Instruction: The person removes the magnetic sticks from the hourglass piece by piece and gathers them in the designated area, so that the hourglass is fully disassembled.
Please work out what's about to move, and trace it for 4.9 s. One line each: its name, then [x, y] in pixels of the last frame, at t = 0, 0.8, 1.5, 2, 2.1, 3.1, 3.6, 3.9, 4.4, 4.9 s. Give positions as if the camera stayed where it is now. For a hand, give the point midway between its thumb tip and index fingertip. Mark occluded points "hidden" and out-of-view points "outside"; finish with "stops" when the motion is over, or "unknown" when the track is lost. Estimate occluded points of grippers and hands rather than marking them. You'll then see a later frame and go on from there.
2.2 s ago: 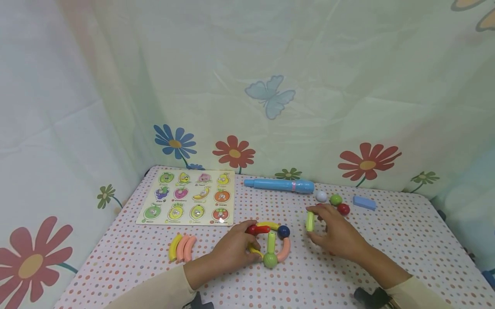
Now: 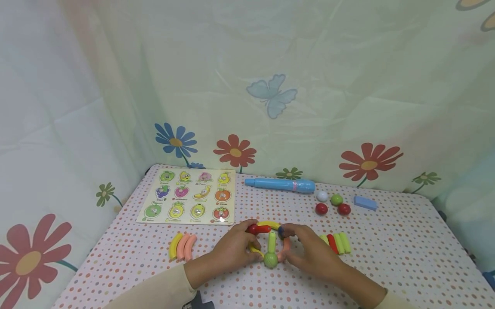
light green straight magnetic stick: [271, 241] [271, 241] [279, 236] [304, 230] [311, 231] [350, 238] [352, 243] stops
right hand: [292, 241] [282, 243] [288, 236] [314, 232] [321, 231] [358, 239] [361, 243] [359, 246] [341, 231] [290, 230]

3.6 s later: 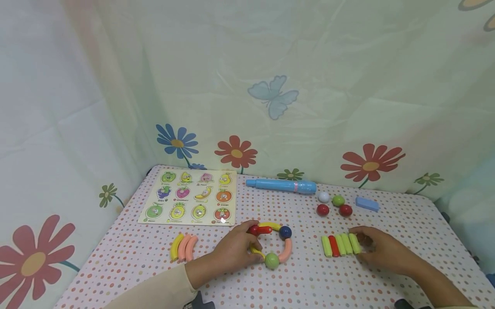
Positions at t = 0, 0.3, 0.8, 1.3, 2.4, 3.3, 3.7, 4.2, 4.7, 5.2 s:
red straight magnetic stick: [265, 230] [265, 230] [265, 230] [265, 230] [265, 230] [311, 221] [347, 224] [370, 236] [366, 244] [362, 246]
right hand: [363, 245] [361, 247] [342, 232] [291, 231] [281, 231] [329, 225] [366, 229] [388, 241] [383, 252] [376, 254]

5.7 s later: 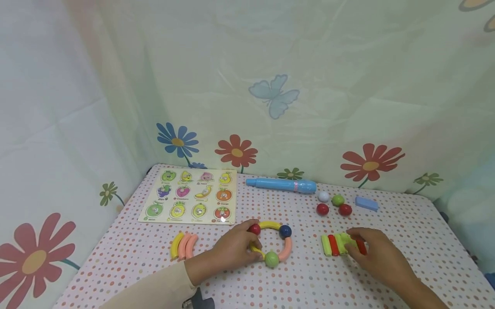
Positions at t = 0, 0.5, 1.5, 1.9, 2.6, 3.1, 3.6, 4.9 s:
red magnetic ball: [254, 229] [254, 229] [252, 235] [251, 234] [249, 230] [250, 208] [252, 196] [254, 195]
left hand: [272, 256] [271, 255] [266, 237] [265, 235] [263, 232] [262, 208] [263, 197] [263, 198]
right hand: [357, 242] [302, 242] [279, 242] unknown

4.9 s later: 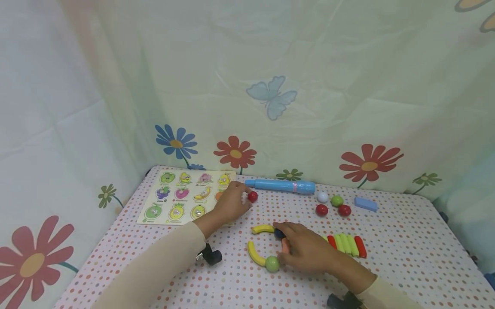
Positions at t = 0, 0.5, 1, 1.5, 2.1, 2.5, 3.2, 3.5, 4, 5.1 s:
yellow curved magnetic stick: [254, 255] [254, 255] [252, 252] [251, 252] [250, 250] [241, 245] [206, 239] [195, 236] [180, 237] [167, 247]
left hand: [262, 199] [264, 220] [265, 249] [267, 256] [267, 252] [256, 245] [222, 239] [211, 237] [195, 239] [181, 251]

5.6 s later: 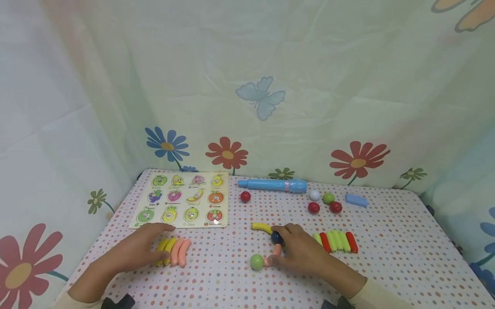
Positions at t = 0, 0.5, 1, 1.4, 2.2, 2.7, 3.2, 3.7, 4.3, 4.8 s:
green magnetic ball: [257, 262] [255, 261] [254, 260] [254, 260] [251, 260] [246, 236] [238, 209] [236, 197] [239, 196] [242, 197]
left hand: [183, 244] [225, 244] [262, 258] [266, 261] [264, 262] [258, 237] [250, 210] [248, 198] [250, 195] [253, 195]

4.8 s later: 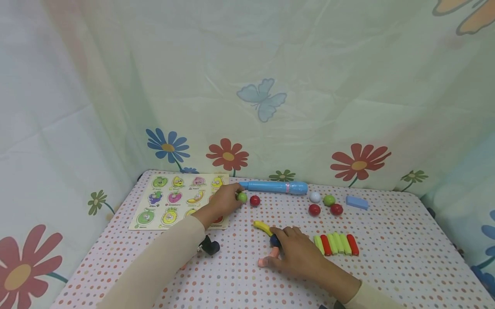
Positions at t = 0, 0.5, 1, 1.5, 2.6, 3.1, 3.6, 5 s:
yellow curved magnetic stick: [262, 226] [262, 226] [262, 228] [254, 245] [252, 253] [253, 254] [254, 257] [214, 250]
left hand: [254, 196] [251, 197] [259, 222] [264, 240] [267, 256] [267, 258] [267, 261] [231, 251]

